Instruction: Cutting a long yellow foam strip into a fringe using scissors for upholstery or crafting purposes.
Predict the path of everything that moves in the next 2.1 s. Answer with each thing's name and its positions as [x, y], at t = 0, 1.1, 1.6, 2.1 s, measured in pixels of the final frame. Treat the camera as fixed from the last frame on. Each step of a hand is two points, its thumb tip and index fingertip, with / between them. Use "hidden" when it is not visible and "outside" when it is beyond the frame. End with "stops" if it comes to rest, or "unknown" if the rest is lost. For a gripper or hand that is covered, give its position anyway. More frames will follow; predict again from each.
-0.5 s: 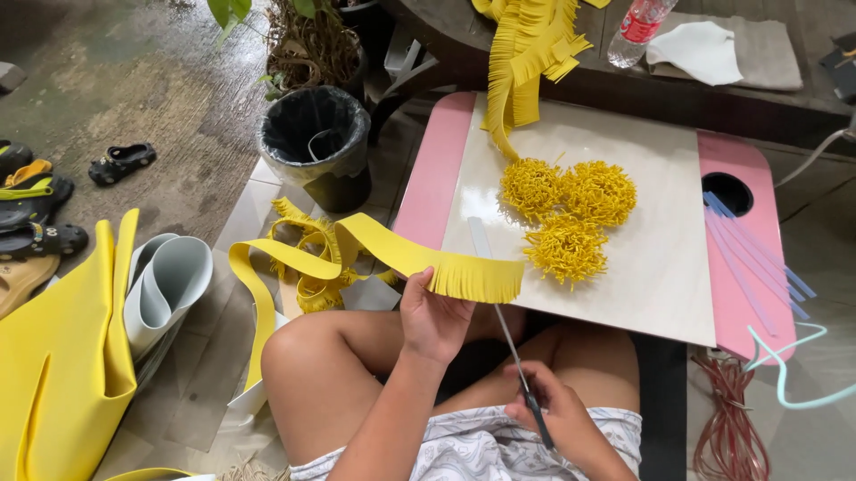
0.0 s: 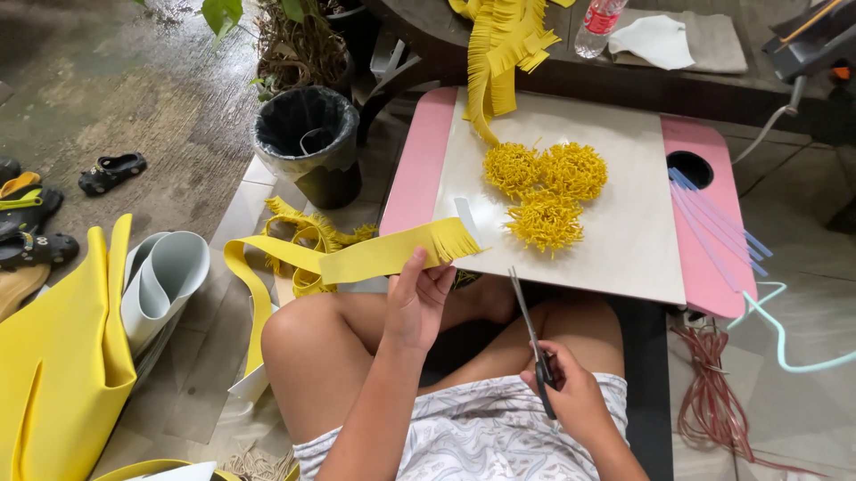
long yellow foam strip: [374, 257] [414, 293] [434, 325] [434, 383]
black-handled scissors: [536, 354] [637, 415] [679, 433] [674, 459]
left hand: [418, 253]/[432, 243] [490, 313]/[498, 299] [506, 359]/[510, 339] [485, 412]/[496, 394]
right hand: [521, 378]/[534, 350] [635, 426]/[605, 404] [677, 447]/[644, 424] [670, 473]/[640, 449]

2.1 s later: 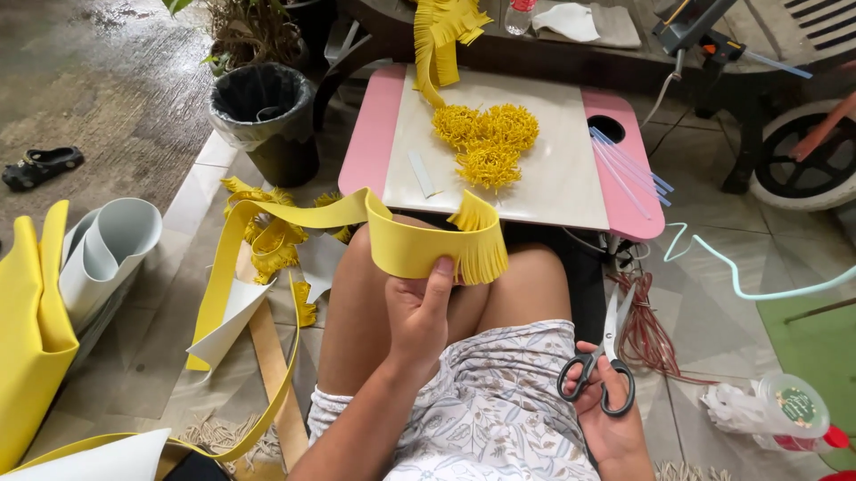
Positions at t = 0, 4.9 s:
long yellow foam strip: [401, 249] [424, 279]
black-handled scissors: [607, 347] [631, 238]
left hand: [445, 267]/[453, 254] [489, 258]/[489, 226]
right hand: [605, 357]/[581, 348] [586, 239]/[606, 229]

